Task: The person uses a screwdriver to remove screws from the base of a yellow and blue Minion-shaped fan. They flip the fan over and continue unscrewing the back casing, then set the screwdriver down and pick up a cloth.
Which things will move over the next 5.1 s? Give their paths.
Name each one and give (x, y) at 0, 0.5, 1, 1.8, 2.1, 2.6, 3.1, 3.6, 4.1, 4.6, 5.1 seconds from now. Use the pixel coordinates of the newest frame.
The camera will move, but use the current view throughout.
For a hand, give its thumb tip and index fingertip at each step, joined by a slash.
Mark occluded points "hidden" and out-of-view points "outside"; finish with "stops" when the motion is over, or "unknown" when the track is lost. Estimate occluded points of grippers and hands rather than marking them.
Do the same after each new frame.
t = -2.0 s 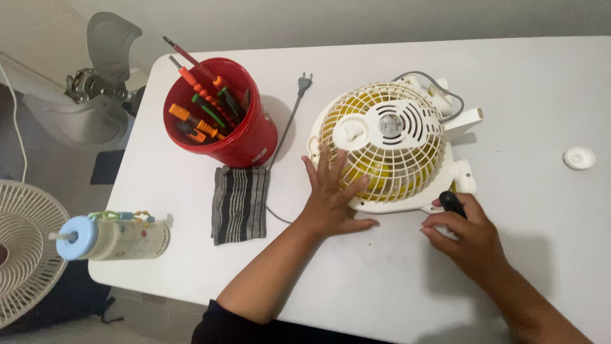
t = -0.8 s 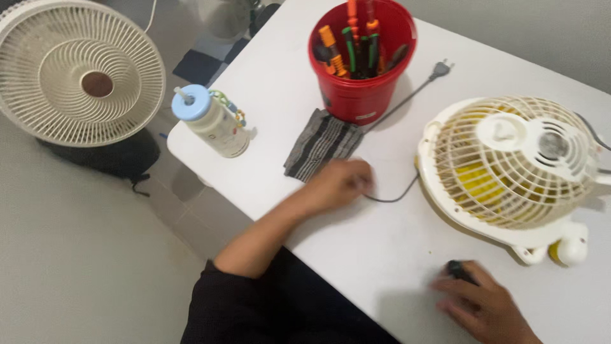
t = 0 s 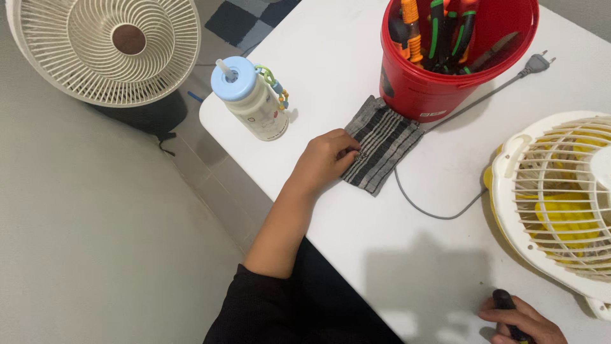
white and yellow Minion fan: (563, 205) (563, 205) (563, 205) (549, 196) (543, 204) (552, 209) stops
black-handled screwdriver: (509, 313) (506, 315) (498, 312) (499, 313) (487, 311) outside (549, 283) (555, 284) (565, 279) (574, 282) (558, 280)
left hand: (356, 154)/(358, 147) (356, 157)/(357, 151) (358, 156)/(356, 149) (519, 228)/(572, 175) (504, 244)/(551, 187) (503, 253)/(551, 190) (502, 253)/(549, 190) stops
right hand: (487, 331)/(490, 316) (481, 330)/(487, 319) (479, 327)/(477, 312) (487, 333)/(472, 317) (495, 334)/(469, 292) outside (534, 286)/(546, 270) (535, 282)/(558, 275) (539, 266)/(578, 256) (547, 268)/(593, 289) (537, 269)/(578, 280)

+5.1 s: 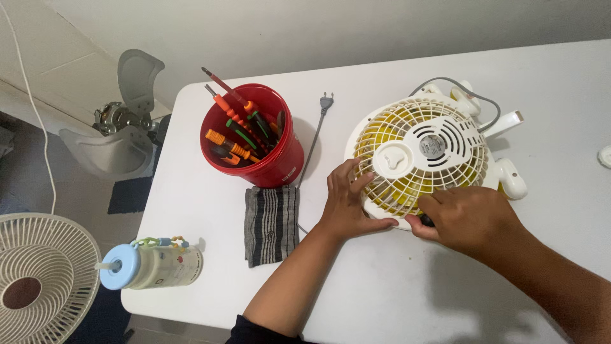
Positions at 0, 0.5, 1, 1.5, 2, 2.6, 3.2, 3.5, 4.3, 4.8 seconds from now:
right hand: (411, 222)/(434, 211) (413, 224)/(430, 213) (418, 238)/(422, 215) (431, 236)/(411, 222) (421, 232)/(438, 207) (420, 234)/(433, 217) stops

